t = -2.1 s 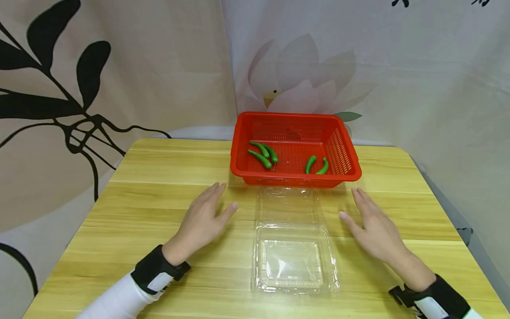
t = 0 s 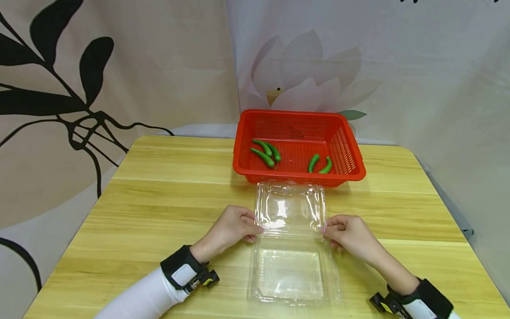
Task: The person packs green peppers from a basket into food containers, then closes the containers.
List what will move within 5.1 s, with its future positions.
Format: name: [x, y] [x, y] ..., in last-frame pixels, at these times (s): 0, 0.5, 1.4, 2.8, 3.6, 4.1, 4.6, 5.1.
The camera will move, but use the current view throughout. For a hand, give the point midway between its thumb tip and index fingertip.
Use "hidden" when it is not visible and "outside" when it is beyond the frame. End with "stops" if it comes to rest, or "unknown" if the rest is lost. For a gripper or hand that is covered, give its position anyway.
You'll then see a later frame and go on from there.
clear plastic clamshell container: [292, 243] [292, 242] [288, 230] [275, 219] [271, 218] stops
left hand: [258, 227] [257, 226] [254, 217] [241, 211] [237, 210] stops
right hand: [317, 230] [317, 230] [315, 219] [302, 204] [317, 166] [322, 137] [321, 135] [322, 164]

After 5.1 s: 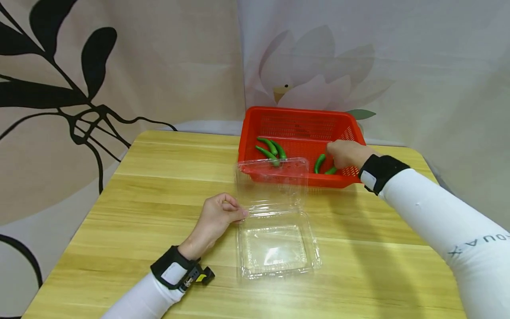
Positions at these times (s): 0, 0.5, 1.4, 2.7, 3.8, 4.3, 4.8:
green pepper: [332, 170] [328, 172] [330, 152] [321, 158] [276, 229] [276, 240] [275, 241]
right hand: [329, 164] [323, 172] [328, 158] [312, 163] [272, 235] [275, 244] [274, 245]

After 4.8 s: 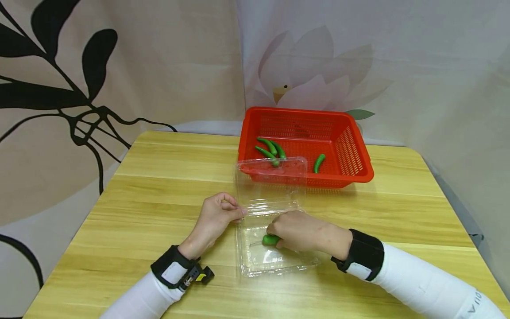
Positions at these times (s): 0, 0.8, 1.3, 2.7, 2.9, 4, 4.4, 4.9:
green pepper: [275, 240] [268, 231] stops
green pepper: [319, 162] [319, 162] [319, 162] [319, 162] [316, 162] [317, 143] [311, 115] [311, 112]
right hand: [274, 245] [267, 209] [293, 135] [311, 153] [312, 157] [306, 138] [302, 119] [302, 116]

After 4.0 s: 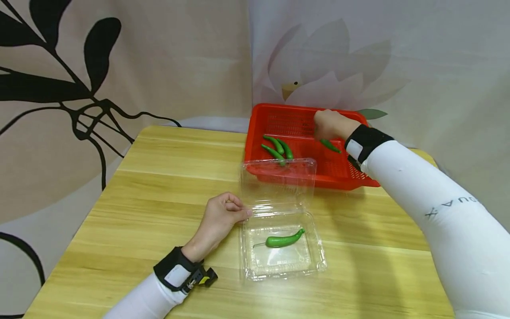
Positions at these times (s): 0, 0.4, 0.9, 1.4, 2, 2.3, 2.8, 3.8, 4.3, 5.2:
green pepper: [329, 144] [324, 115] [326, 112] [318, 141] [284, 233] [279, 250] [277, 260] [288, 259] stops
right hand: [315, 138] [313, 119] [314, 115] [303, 146] [276, 240] [276, 257] [276, 265] [272, 259] [281, 165] [285, 137]

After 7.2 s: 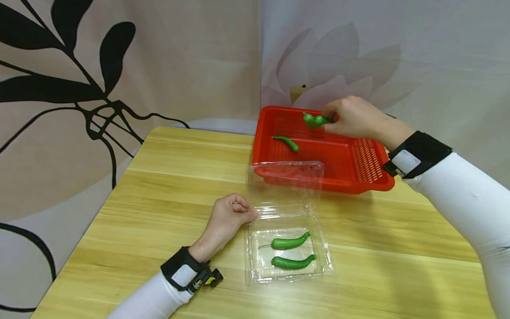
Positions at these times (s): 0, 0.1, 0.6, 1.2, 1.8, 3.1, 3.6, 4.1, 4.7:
pair of green peppers: [316, 121] [320, 118] [336, 123] [343, 169] [304, 235] [284, 255] [286, 256] [294, 254] [294, 254]
right hand: [321, 126] [324, 124] [338, 129] [343, 176] [305, 241] [290, 259] [292, 252] [304, 179] [299, 138]

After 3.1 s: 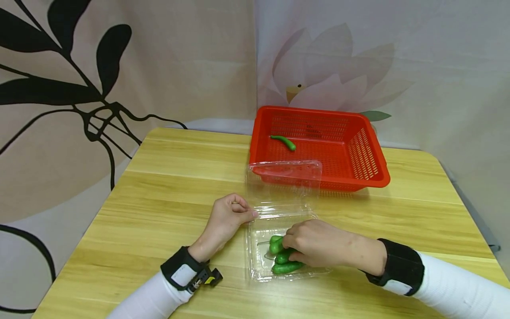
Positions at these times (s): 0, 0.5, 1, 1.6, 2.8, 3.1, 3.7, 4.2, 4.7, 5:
green pepper: hidden hidden hidden hidden hidden [292, 170] [300, 142] [307, 125] [307, 161] [300, 191]
right hand: [288, 256] [289, 249] [300, 177] [296, 137] [283, 169] [290, 165] [298, 145] [308, 134] [309, 169] [300, 198]

